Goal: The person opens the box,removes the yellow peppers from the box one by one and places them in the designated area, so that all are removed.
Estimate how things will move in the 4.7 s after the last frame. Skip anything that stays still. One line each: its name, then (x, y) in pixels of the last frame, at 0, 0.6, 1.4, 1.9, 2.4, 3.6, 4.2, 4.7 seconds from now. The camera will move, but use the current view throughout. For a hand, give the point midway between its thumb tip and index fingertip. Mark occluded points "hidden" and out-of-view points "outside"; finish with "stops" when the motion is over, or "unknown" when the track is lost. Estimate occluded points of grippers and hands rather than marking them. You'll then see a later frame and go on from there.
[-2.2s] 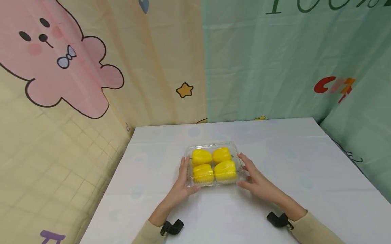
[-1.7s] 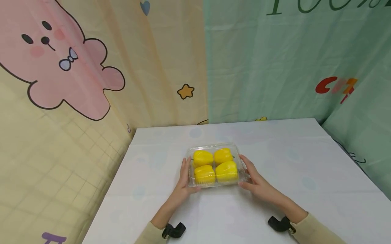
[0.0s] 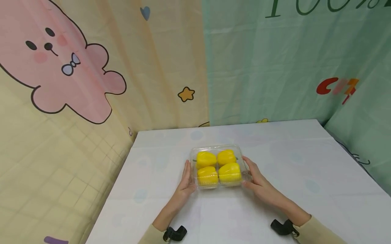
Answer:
left hand: (191, 174) (191, 174) (191, 174) (191, 176) (189, 173) (184, 158) (184, 150) (185, 147)
right hand: (242, 170) (242, 170) (242, 172) (242, 175) (242, 170) (243, 151) (240, 142) (239, 138)

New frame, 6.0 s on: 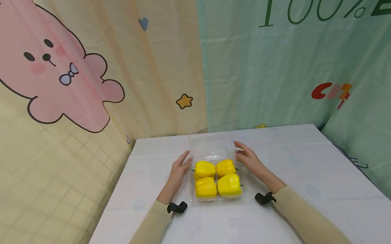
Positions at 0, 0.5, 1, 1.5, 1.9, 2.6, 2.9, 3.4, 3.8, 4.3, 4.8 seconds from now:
left hand: (188, 156) (188, 159) (188, 159) (188, 157) (189, 157) (194, 160) (196, 162) stops
right hand: (234, 148) (234, 153) (234, 153) (237, 149) (236, 147) (230, 150) (226, 155) (223, 163) (223, 165) stops

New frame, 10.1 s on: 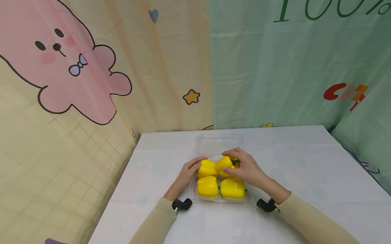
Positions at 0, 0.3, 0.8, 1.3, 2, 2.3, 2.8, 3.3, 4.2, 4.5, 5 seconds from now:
yellow bell pepper: (227, 165) (229, 165) (234, 161) (238, 159) (256, 158) (266, 158) (279, 160) (287, 160) (291, 165) stops
left hand: (203, 161) (203, 161) (203, 162) (200, 162) (197, 165) (193, 166) (193, 170) stops
right hand: (221, 163) (223, 160) (229, 153) (236, 150) (255, 149) (265, 149) (280, 151) (289, 151) (291, 155) (293, 154) (291, 156)

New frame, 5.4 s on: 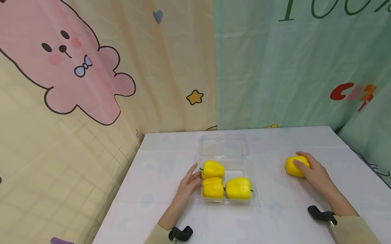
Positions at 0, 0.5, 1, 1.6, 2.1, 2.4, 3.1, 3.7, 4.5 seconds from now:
right hand: (296, 157) (297, 156) (302, 152) (297, 150) (282, 157) (277, 158) (263, 166) (252, 169) (239, 181)

